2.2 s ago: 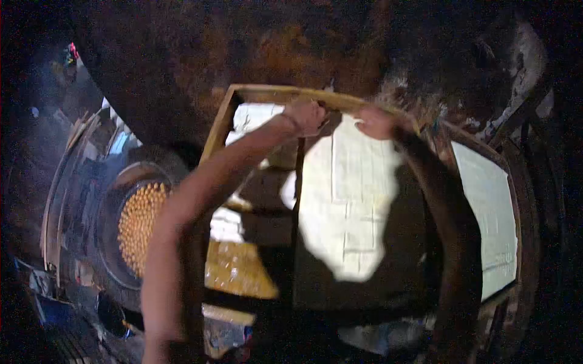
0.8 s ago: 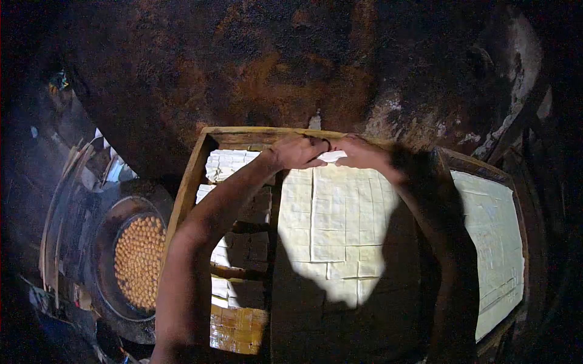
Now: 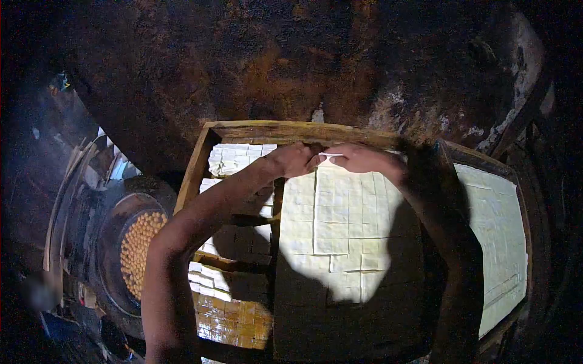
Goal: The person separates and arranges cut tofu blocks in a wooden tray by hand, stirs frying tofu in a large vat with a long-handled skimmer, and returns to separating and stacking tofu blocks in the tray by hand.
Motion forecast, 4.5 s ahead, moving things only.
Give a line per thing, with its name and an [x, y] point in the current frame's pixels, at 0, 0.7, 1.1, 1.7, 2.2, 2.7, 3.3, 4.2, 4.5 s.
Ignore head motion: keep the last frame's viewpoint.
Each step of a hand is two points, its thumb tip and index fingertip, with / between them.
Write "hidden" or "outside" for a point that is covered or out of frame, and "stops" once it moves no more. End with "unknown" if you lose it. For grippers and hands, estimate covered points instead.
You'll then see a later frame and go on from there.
bunch of white tofu blocks: [326, 157] [327, 160] [326, 158] [328, 157] [325, 181] [330, 175] [328, 188] [331, 189] [328, 193]
left hand: [324, 158]/[312, 158] [334, 155]/[323, 150] [332, 161]/[319, 155] [338, 156]/[319, 150] [328, 183]/[309, 177] [337, 176]/[325, 165] [333, 200]/[326, 168] [336, 185]/[324, 175] [339, 193]/[317, 176]
right hand: [328, 160]/[325, 155] [331, 169]/[329, 158] [329, 172]/[330, 163] [329, 165]/[333, 153] [326, 189]/[330, 175] [330, 195]/[330, 169] [334, 204]/[337, 168] [329, 198]/[333, 186] [330, 213]/[333, 184]

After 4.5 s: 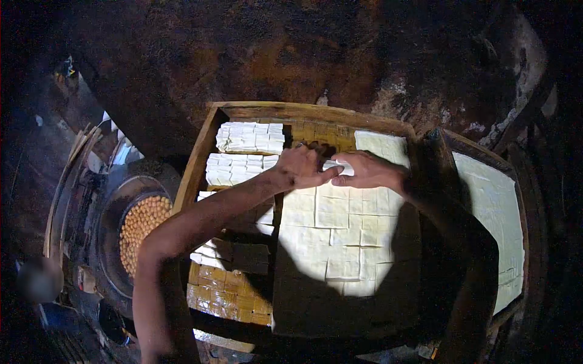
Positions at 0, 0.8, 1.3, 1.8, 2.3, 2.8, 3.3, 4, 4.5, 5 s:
bunch of white tofu blocks: [330, 167] [333, 179] [335, 153] [283, 267] [219, 307] [222, 307] [237, 304] [218, 304] [204, 301] [197, 298]
left hand: [341, 168]/[320, 154] [332, 197]/[324, 161] [336, 173]/[334, 150] [238, 292]/[262, 254] [218, 317]/[217, 285] [224, 320]/[221, 283] [236, 313]/[235, 285] [208, 318]/[205, 276] [197, 308]/[196, 282] [189, 304]/[189, 279]
right hand: [331, 186]/[335, 161] [339, 203]/[341, 158] [337, 177]/[335, 151] [298, 294]/[287, 250] [230, 325]/[213, 281] [239, 331]/[221, 285] [246, 322]/[246, 285] [249, 330]/[231, 286] [217, 320]/[209, 288] [203, 314]/[199, 284]

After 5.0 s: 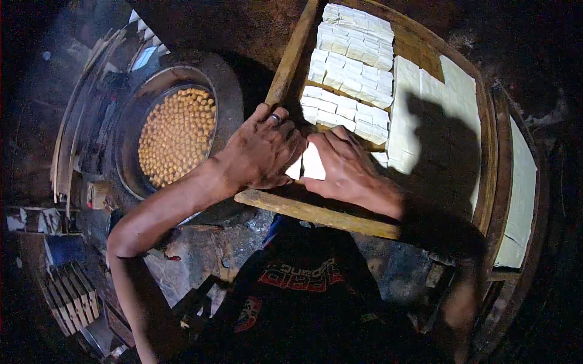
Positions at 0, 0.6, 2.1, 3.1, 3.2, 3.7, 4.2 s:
bunch of white tofu blocks: [306, 162] [321, 167] [343, 173] hidden hidden hidden [356, 160]
bunch of white tofu blocks: [419, 78] [419, 78] [419, 78] [426, 85] [426, 83] [425, 83] [435, 80]
left hand: [285, 174]/[297, 137] [295, 178]/[310, 132] [348, 194]/[343, 142] [414, 75]/[408, 73] [417, 76]/[411, 72] [425, 77]/[421, 71] [432, 81]/[424, 72]
right hand: [310, 184]/[320, 141] [350, 202]/[354, 139] [352, 191]/[360, 138] [428, 87]/[423, 72] [429, 86]/[424, 72] [437, 84]/[431, 70] [441, 92]/[433, 79]

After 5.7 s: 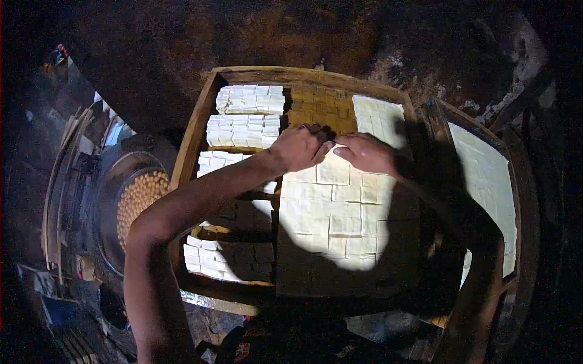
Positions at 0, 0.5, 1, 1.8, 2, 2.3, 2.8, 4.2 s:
bunch of white tofu blocks: [330, 151] [333, 146] [332, 148] [331, 164] [330, 171] [334, 158] [328, 181] [330, 187]
left hand: [333, 146]/[317, 142] [337, 150]/[326, 142] [341, 149]/[327, 139] [339, 165]/[318, 156] [341, 180]/[328, 151] [344, 167]/[321, 153] [335, 180]/[322, 160] [343, 199]/[321, 169]
right hand: [337, 151]/[340, 142] [337, 162]/[339, 152] [337, 163]/[342, 142] [333, 178]/[335, 151] [332, 191]/[336, 159] [334, 177]/[338, 154] [330, 195]/[336, 174] [333, 209]/[331, 175]

